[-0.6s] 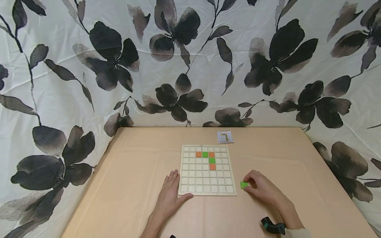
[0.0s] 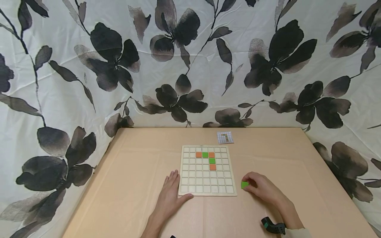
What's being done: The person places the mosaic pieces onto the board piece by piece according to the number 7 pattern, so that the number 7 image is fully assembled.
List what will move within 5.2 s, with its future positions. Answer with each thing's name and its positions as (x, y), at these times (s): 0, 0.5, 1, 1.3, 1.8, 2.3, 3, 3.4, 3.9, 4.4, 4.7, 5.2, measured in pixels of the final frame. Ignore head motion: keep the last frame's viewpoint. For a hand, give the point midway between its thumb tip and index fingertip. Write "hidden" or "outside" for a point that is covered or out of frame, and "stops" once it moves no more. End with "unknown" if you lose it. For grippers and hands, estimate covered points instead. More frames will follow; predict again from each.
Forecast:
green square mosaic tile: (245, 184) (245, 183) (241, 179) (238, 177) (232, 174) (225, 172) (220, 171) (218, 172) (215, 172) (213, 173) stops
right hand: (243, 187) (244, 185) (241, 180) (238, 179) (231, 176) (225, 173) (220, 172) (217, 173) (215, 173) stops

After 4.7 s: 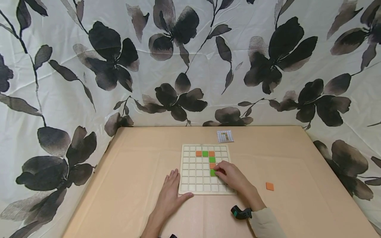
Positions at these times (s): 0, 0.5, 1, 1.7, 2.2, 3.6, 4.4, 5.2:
right hand: (213, 174) (212, 174) (213, 175) (213, 175) (216, 172) (233, 172) (242, 174) (252, 174)

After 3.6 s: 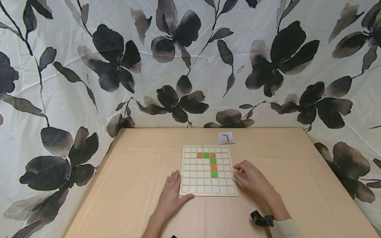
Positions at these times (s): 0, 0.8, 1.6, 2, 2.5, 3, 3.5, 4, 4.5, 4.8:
right hand: (234, 173) (243, 175) (253, 175) (257, 178) (262, 182) (265, 184) (267, 185) stops

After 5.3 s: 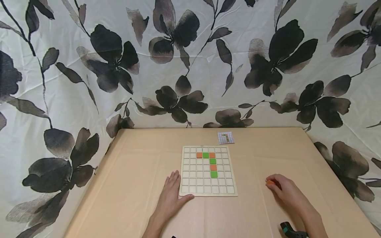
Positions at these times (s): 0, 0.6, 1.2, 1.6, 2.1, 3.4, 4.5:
orange square mosaic tile: (270, 182) (266, 178) (261, 176) (257, 172) (250, 170) (234, 170) (224, 174)
right hand: (266, 185) (263, 181) (259, 179) (255, 176) (249, 173) (232, 172) (223, 177)

